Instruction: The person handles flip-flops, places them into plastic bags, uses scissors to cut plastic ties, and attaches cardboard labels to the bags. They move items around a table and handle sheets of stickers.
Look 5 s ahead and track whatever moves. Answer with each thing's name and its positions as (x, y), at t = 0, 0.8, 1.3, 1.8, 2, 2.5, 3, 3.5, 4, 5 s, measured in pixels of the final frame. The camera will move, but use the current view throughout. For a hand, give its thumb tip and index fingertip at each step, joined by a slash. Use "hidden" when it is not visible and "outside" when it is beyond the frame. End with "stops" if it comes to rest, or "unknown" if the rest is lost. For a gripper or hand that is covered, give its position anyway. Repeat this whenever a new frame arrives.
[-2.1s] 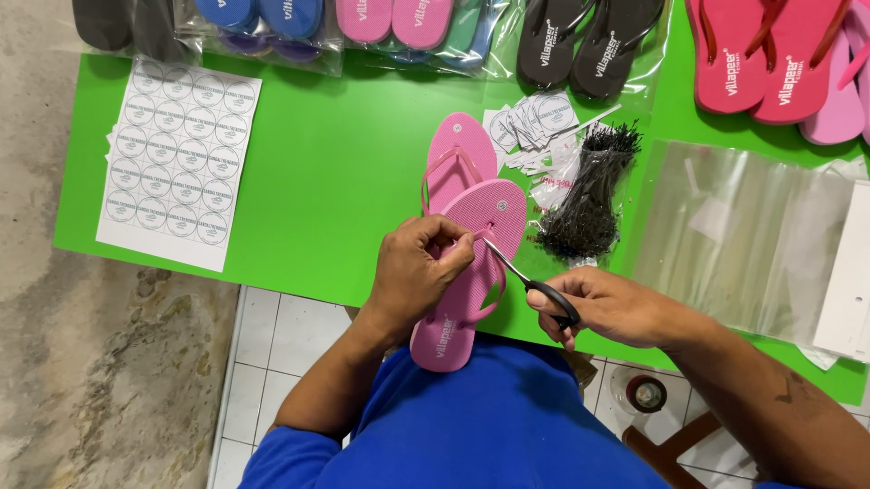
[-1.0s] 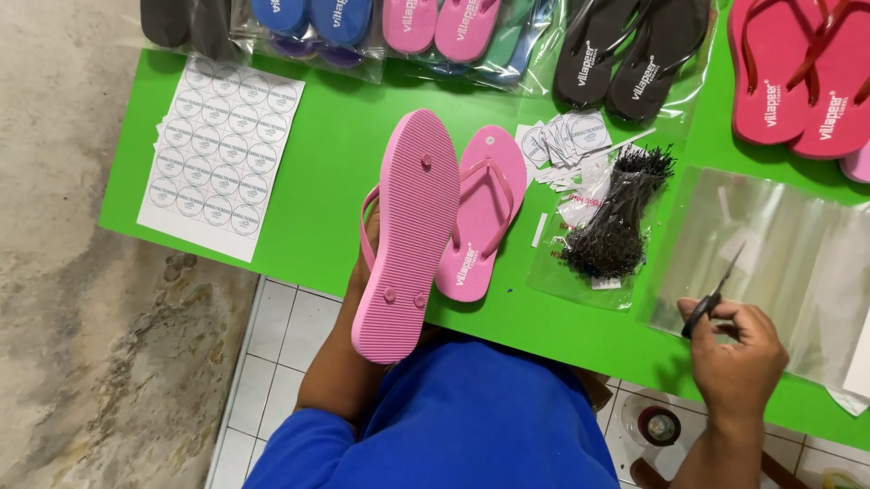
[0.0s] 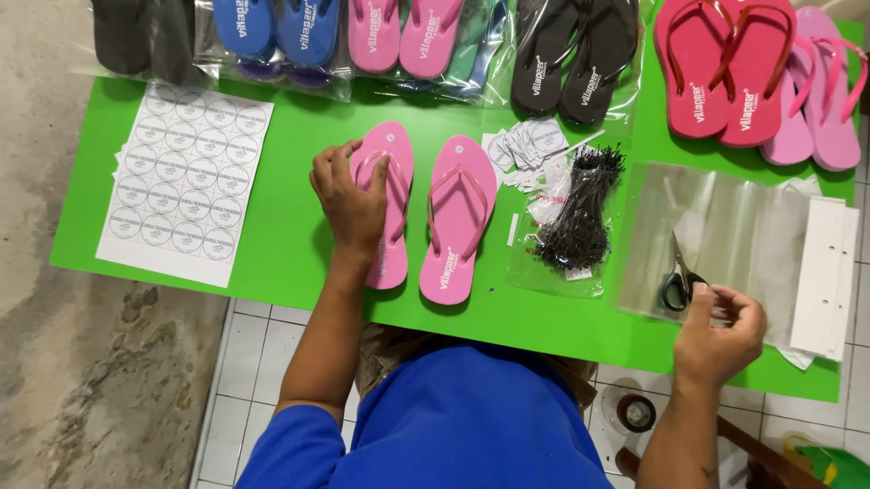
pink flip-flop: (386, 204) (388, 196) (374, 161) (392, 168) stops
pink flip-flop: (458, 219) (445, 204) (437, 162) (450, 167) stops
thin black plastic tie: hidden hidden hidden hidden hidden hidden (601, 155) (617, 124) (711, 92) (495, 183)
left hand: (383, 156)/(358, 144) (428, 208)/(419, 174) (430, 165)/(388, 135) (605, 280)/(605, 218) (601, 279)/(603, 221) (601, 276)/(602, 221) (601, 282)/(613, 229) (602, 282)/(613, 229) (604, 280)/(613, 228) (455, 196)/(447, 183)
right hand: (709, 287)/(720, 293) (635, 297)/(638, 306) (633, 295)/(634, 306) (646, 236)/(644, 238) (634, 160)/(628, 156) (601, 160)/(600, 152) (605, 158)/(609, 160) (618, 114)/(623, 123) (749, 51)/(738, 69) (542, 158)/(542, 170)

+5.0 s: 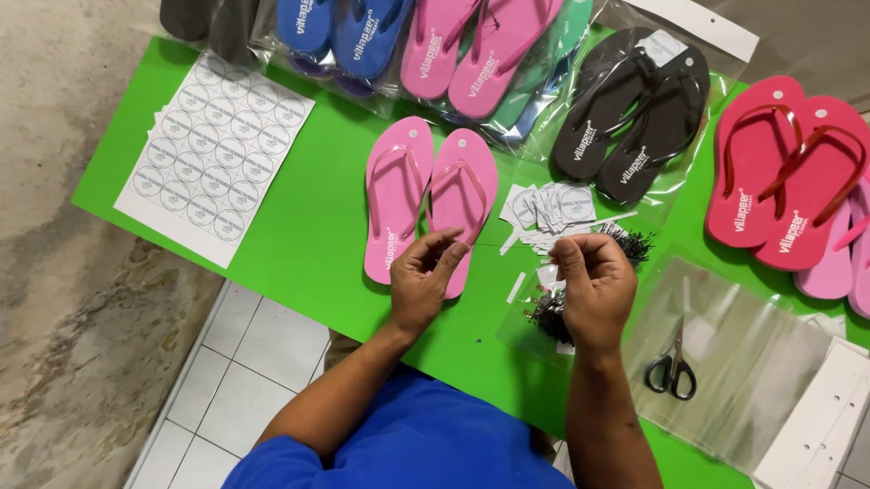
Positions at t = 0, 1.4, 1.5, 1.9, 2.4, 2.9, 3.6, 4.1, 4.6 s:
thin black plastic tie: (510, 246) (450, 208) (457, 222) (464, 224) stops
left hand: (467, 247)/(463, 230) (424, 209)/(414, 209) (435, 217)/(430, 215) (457, 224)/(456, 219) (460, 219)/(457, 213) (463, 224)/(460, 219) stops
right hand: (563, 237)/(561, 248) (505, 216)/(503, 222) (512, 218)/(507, 223) (478, 227)/(494, 216) (474, 224)/(481, 211) (467, 224)/(470, 220) (468, 230)/(470, 223) (468, 230)/(469, 224) (468, 232)/(489, 220)

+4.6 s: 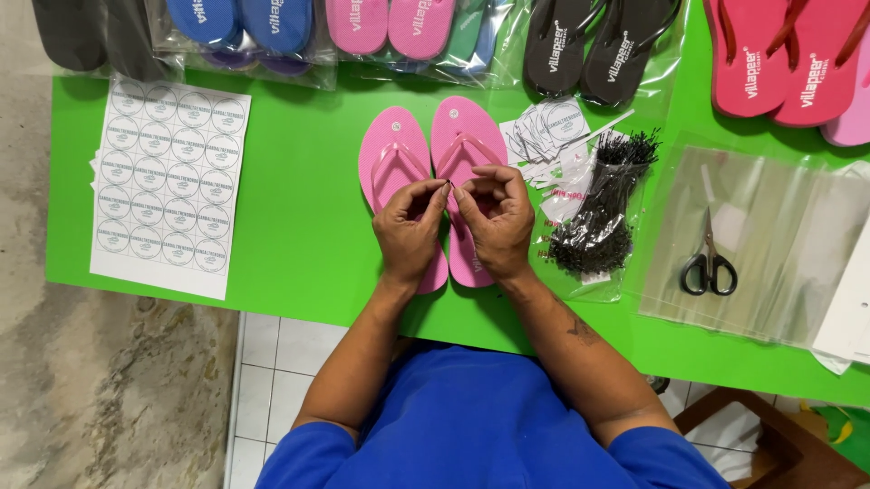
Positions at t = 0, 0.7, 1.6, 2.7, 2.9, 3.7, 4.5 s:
thin black plastic tie: (450, 182) (450, 185) (452, 186) (452, 193) (451, 191) (449, 191) (421, 99)
left hand: (448, 185)/(445, 182) (446, 188)/(444, 183) (446, 184)/(447, 182) (448, 191)/(447, 191) (445, 190)/(443, 190) (440, 185)/(442, 186) (448, 179)/(413, 162)
right hand: (455, 189)/(474, 169) (458, 191)/(476, 173) (465, 186)/(478, 172) (461, 187)/(472, 190) (458, 186)/(468, 182) (452, 184)/(455, 188) (466, 197)/(467, 192)

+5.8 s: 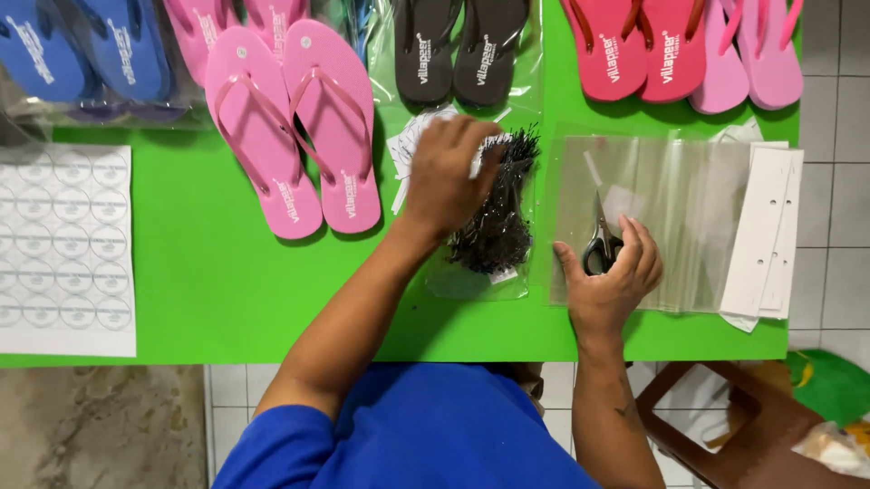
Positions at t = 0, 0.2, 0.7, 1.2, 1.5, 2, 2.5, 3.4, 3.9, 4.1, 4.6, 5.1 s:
pink flip-flop: (261, 132) (261, 132) (261, 132) (261, 132) (261, 132) (261, 132) (261, 132) (261, 132) (261, 132) (261, 132) (251, 59) (345, 90)
pink flip-flop: (334, 126) (334, 126) (334, 126) (334, 126) (334, 126) (334, 126) (334, 126) (334, 126) (334, 126) (334, 126) (343, 56) (429, 76)
black-handled scissors: (602, 235) (602, 235) (597, 247) (643, 253) (722, 245) (672, 258) stops
clear plastic bag with white header: (673, 225) (673, 225) (665, 224) (659, 227) (588, 259) (474, 304) (410, 336) (230, 259) stops
left hand: (498, 146)/(500, 127) (562, 174)/(553, 134) (579, 131)/(571, 122) (576, 208)/(567, 214) (509, 247)/(506, 242) (436, 296)/(460, 294) (313, 322)/(318, 307) (364, 283)/(317, 245) (340, 250)/(285, 219) (250, 158)/(197, 151) (238, 123)/(206, 103) (336, 180)/(290, 104)
right hand: (554, 243)/(623, 221) (552, 242)/(620, 219) (593, 242)/(616, 231) (646, 258)/(653, 239) (719, 255)/(730, 236) (614, 253)/(710, 207) (528, 271)/(519, 270) (353, 232)/(363, 227) (372, 200)/(388, 181) (378, 176)/(398, 149) (379, 123)/(383, 106) (451, 155)/(451, 140)

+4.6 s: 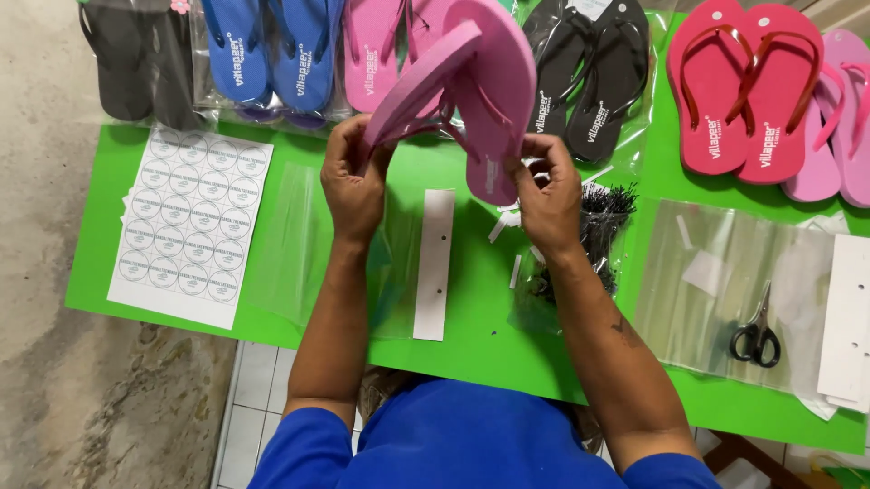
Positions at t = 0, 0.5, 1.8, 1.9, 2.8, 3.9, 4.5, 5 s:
pink flip-flop: (419, 90) (492, 125) (478, 219) (478, 220) (544, 295) (611, 309) (625, 316) (633, 296)
pink flip-flop: (492, 98) (571, 124) (563, 233) (563, 234) (593, 366) (616, 388) (622, 394) (622, 379)
clear plastic bag with white header: (353, 255) (353, 255) (353, 255) (353, 255) (353, 255) (383, 271) (370, 277) (352, 252)
left hand: (397, 138)/(376, 119) (466, 198)/(448, 130) (513, 315)/(494, 302) (510, 316)/(491, 306) (494, 387)/(500, 353) (490, 337)/(455, 300) (455, 313)/(460, 285) (420, 256)/(435, 224)
right hand: (508, 157)/(514, 143) (575, 193)/(573, 180) (544, 280)/(566, 266) (544, 279)/(566, 267) (628, 273)/(620, 276) (697, 320)/(688, 336) (713, 330)/(699, 321) (725, 318)/(714, 303)

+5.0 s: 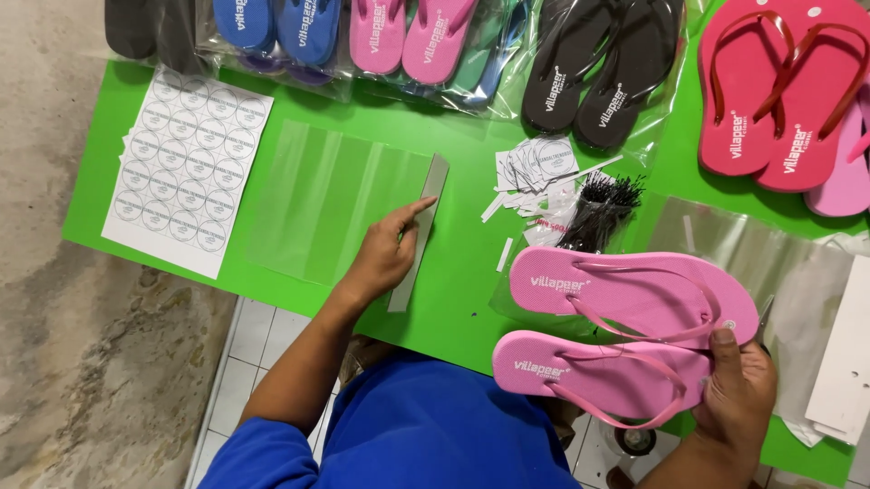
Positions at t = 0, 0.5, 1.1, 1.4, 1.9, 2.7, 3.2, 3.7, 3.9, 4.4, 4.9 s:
pink flip-flop: (633, 295) (633, 287) (645, 301) (637, 298) (603, 257) (554, 240) (481, 246) (488, 252) (476, 243) (475, 251) (472, 235)
pink flip-flop: (608, 376) (605, 367) (615, 377) (610, 377) (579, 340) (532, 312) (467, 305) (460, 301) (455, 294) (448, 312) (434, 283)
clear plastic bag with white header: (347, 213) (383, 221) (378, 219) (383, 213) (393, 216) (388, 240) (372, 225) (372, 214) (374, 210) (378, 213) (392, 200)
left hand: (416, 227)/(435, 196) (490, 258)/(479, 210) (472, 246)/(472, 196) (459, 247)/(462, 203) (469, 265)/(474, 217) (468, 272)/(480, 216) (457, 274)/(470, 230) (462, 275)/(472, 234) (461, 269)/(470, 230) (460, 270)/(475, 229) (445, 269)/(438, 230)
right hand: (726, 327)/(718, 311) (724, 318)/(712, 312) (736, 339)/(722, 334) (729, 334)/(717, 328) (683, 282)/(675, 285) (628, 270)/(617, 291) (565, 292)/(534, 317) (563, 307)/(565, 295) (537, 308)/(525, 294) (519, 346)/(519, 324) (491, 335)/(497, 328)

